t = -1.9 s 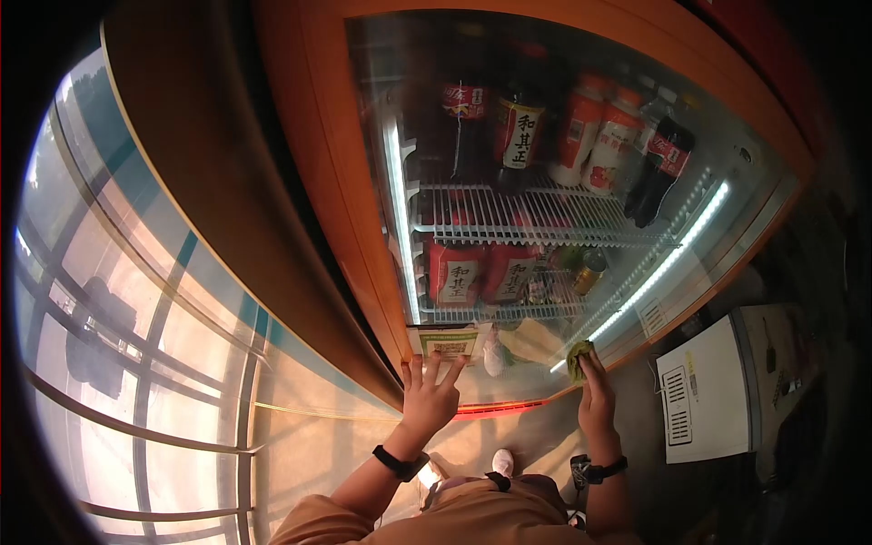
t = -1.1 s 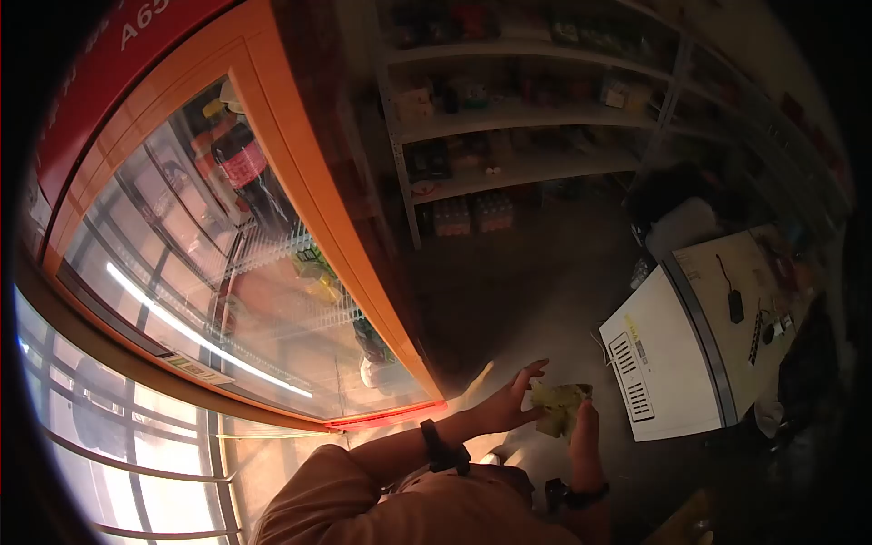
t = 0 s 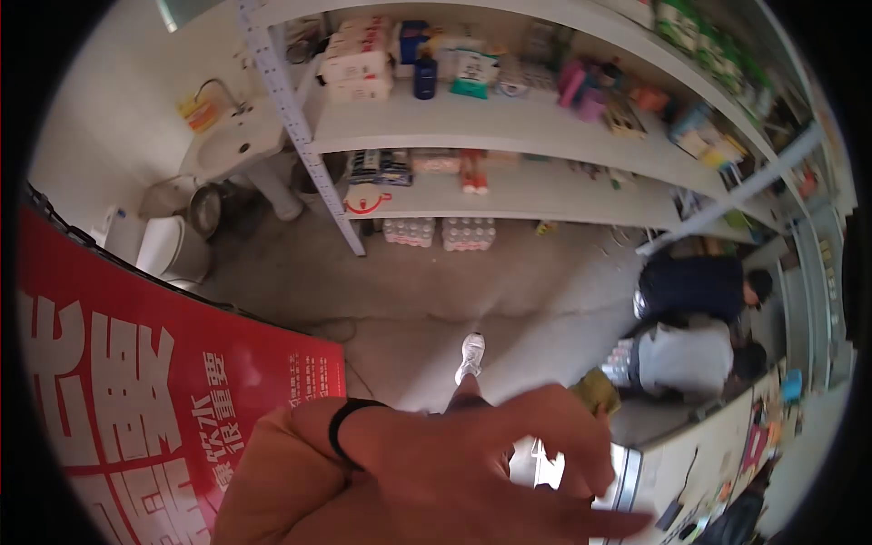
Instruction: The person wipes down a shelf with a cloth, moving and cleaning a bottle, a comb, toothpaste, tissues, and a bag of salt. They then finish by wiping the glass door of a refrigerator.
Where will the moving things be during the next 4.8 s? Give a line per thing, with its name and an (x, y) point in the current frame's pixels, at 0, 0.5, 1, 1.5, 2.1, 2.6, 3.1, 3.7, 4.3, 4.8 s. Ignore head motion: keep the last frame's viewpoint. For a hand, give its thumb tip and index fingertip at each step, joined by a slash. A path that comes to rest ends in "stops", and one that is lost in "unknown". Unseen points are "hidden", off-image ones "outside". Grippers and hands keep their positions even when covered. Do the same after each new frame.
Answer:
green cleaning cloth: (597, 394) (551, 147) (423, 118) (444, 114) (397, 120) (579, 135) (438, 122) (420, 112) (587, 141) (611, 143)
left hand: (539, 523)/(612, 514) (506, 69)/(506, 50) (370, 131)/(367, 113) (372, 131)/(369, 115) (371, 130)/(369, 115) (381, 131)/(365, 118) (383, 130)/(367, 115) (374, 129)/(370, 113) (455, 129)/(447, 111) unknown
right hand: (602, 406)/(591, 394) (566, 144)/(559, 141) (412, 135)/(412, 115) (429, 123)/(436, 107) (384, 136)/(389, 117) (562, 139)/(575, 130) (423, 139)/(427, 123) (406, 130)/(414, 111) (574, 145)/(584, 138) (598, 144)/(610, 137)

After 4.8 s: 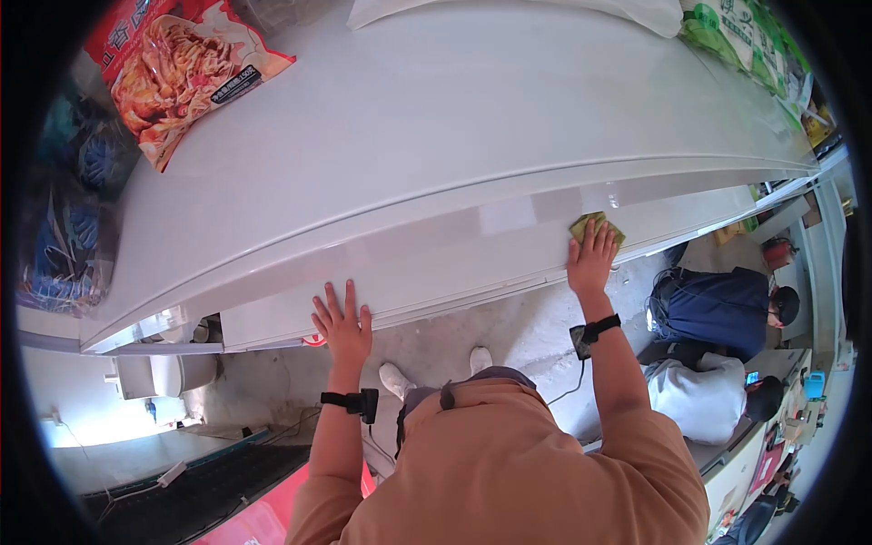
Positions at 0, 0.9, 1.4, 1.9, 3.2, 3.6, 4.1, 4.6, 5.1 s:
green cleaning cloth: (595, 233) (431, 299) (356, 298) (531, 253) (597, 268) (115, 328) (241, 263) (657, 143) (763, 145)
right hand: (575, 241)/(595, 220) (417, 320)/(420, 294) (343, 320)/(345, 294) (513, 267)/(527, 241) (566, 335)/(631, 254) (124, 365)/(107, 323) (243, 310)/(241, 229) (605, 179)/(615, 115) (761, 161)/(749, 125)

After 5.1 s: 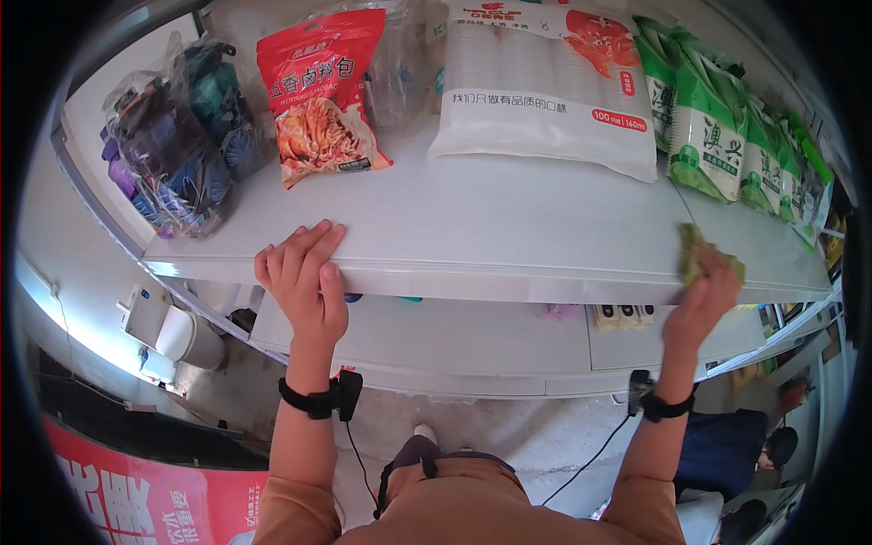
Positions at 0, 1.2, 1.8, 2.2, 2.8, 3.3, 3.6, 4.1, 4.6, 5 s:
green cleaning cloth: (708, 262) (643, 268) (714, 278) (570, 257) (400, 248) (615, 240) (736, 263) (786, 273) (763, 278) (799, 279)
left hand: (330, 260)/(340, 226) (330, 263)/(337, 234) (328, 261)/(333, 233) (331, 264)/(337, 235) (335, 274)/(340, 240) (330, 273)/(336, 240) (331, 265)/(337, 233) (638, 291)/(631, 252) (647, 292)/(636, 254) (641, 290)/(638, 253)
right hand: (701, 275)/(700, 246) (614, 292)/(630, 255) (694, 290)/(707, 262) (542, 287)/(559, 242) (373, 286)/(386, 244) (600, 262)/(605, 232) (730, 285)/(727, 255) (784, 289)/(780, 271) (748, 291)/(752, 265) (800, 292)/(798, 274)

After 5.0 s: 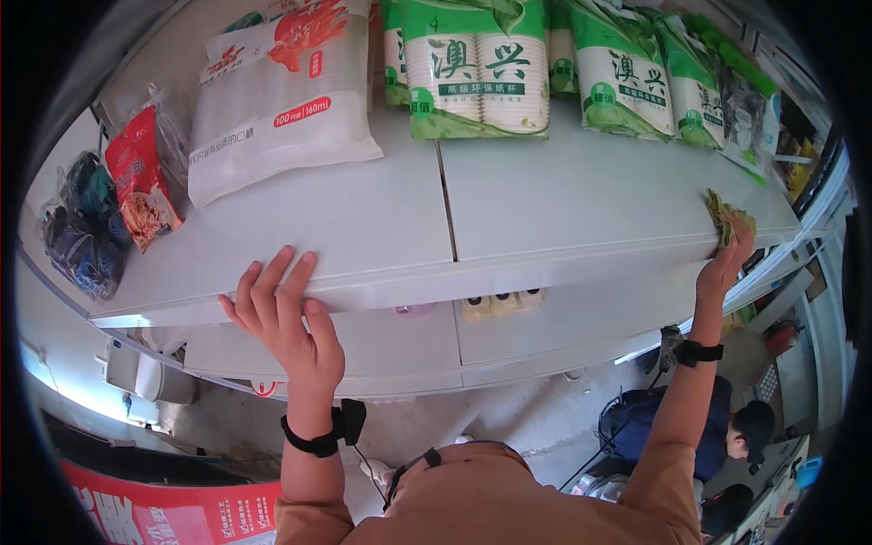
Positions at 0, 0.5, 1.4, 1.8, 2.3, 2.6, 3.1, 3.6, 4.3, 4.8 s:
green cleaning cloth: (729, 221) (603, 244) (312, 351) (409, 356) (601, 319) (600, 310) (587, 300) (617, 312) (655, 303) (542, 355)
left hand: (310, 299)/(306, 257) (306, 316)/(313, 273) (300, 396)/(299, 370) (303, 387)/(300, 366) (411, 370)/(408, 344) unknown
right hand: (733, 239)/(728, 213) (589, 266)/(587, 238) (298, 375)/(295, 350) (385, 374)/(394, 345) (582, 327)/(596, 308) (582, 311)/(591, 293) (566, 295)/(576, 280) (600, 318)/(609, 299) (642, 305)/(649, 289) (555, 355)/(551, 347)

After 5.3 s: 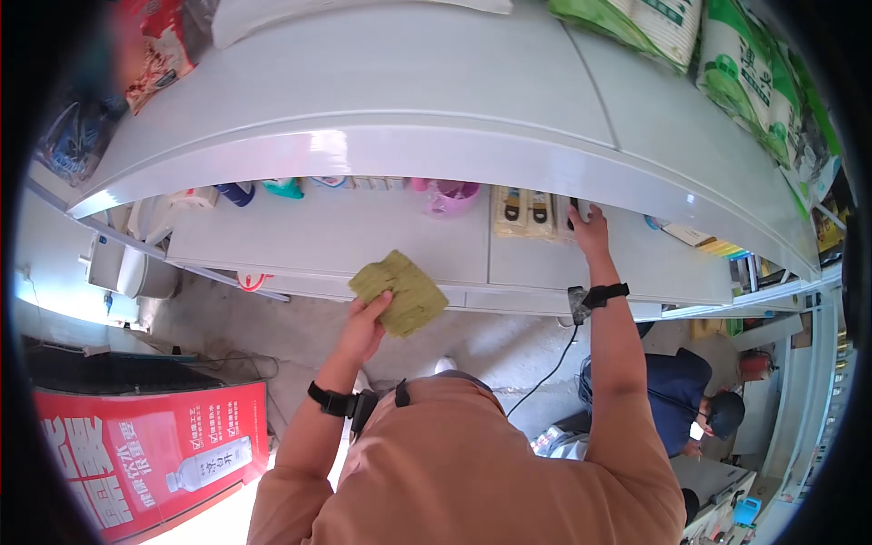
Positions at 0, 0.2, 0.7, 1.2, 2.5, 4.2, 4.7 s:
green cleaning cloth: (398, 293) (333, 316) (318, 301) (276, 313) (372, 325) (367, 314) (349, 298)
black comb in white packaging: (574, 211) (584, 211) (456, 331) (239, 275) (369, 331) (370, 322) (353, 306)
left hand: (390, 293)/(397, 282) (326, 309)/(332, 298) (304, 296)/(319, 288) (241, 334)/(275, 321) (366, 356)/(387, 336) (369, 335)/(380, 309) (357, 319)/(363, 297)
right hand: (571, 207)/(588, 208) (572, 214)/(589, 215) (443, 349)/(448, 318) (285, 375)/(251, 342) (392, 425)/(388, 388) (358, 488)/(352, 487) (510, 497)/(502, 500)

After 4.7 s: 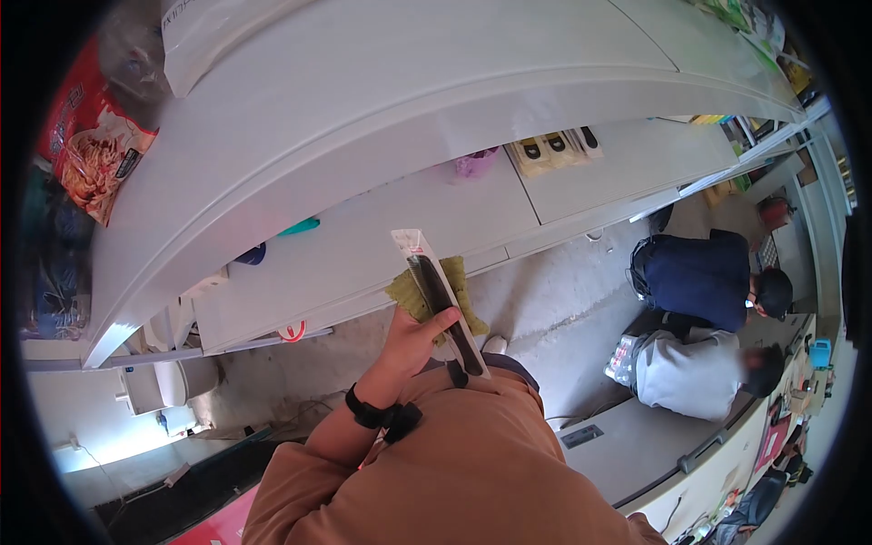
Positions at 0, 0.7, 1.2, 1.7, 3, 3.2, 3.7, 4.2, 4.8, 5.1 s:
green cleaning cloth: (436, 296) (459, 290) (537, 297) (498, 299) (585, 219) (628, 269) (504, 288) (456, 372) (439, 350) (452, 337)
black comb in white packaging: (440, 302) (476, 299) (561, 305) (433, 293) (631, 259) (657, 253) (667, 165) (578, 127) (585, 130) (578, 137)
left hand: (455, 313)/(448, 288) (478, 305)/(471, 280) (545, 297)/(540, 272) (469, 299)/(496, 288) (585, 253)/(580, 235) (624, 284)/(615, 265) (502, 280)/(489, 266) (448, 373)/(435, 360) (435, 348)/(428, 334) (451, 335)/(453, 320)
right hand: (626, 415)/(619, 421) (560, 442)/(559, 447) (556, 376)/(564, 336) (530, 370)/(514, 331) (616, 309)/(605, 290) (645, 299)/(630, 287) (662, 198)/(652, 197) (578, 130)/(584, 117) (592, 166)/(593, 150) (510, 326)/(503, 292)

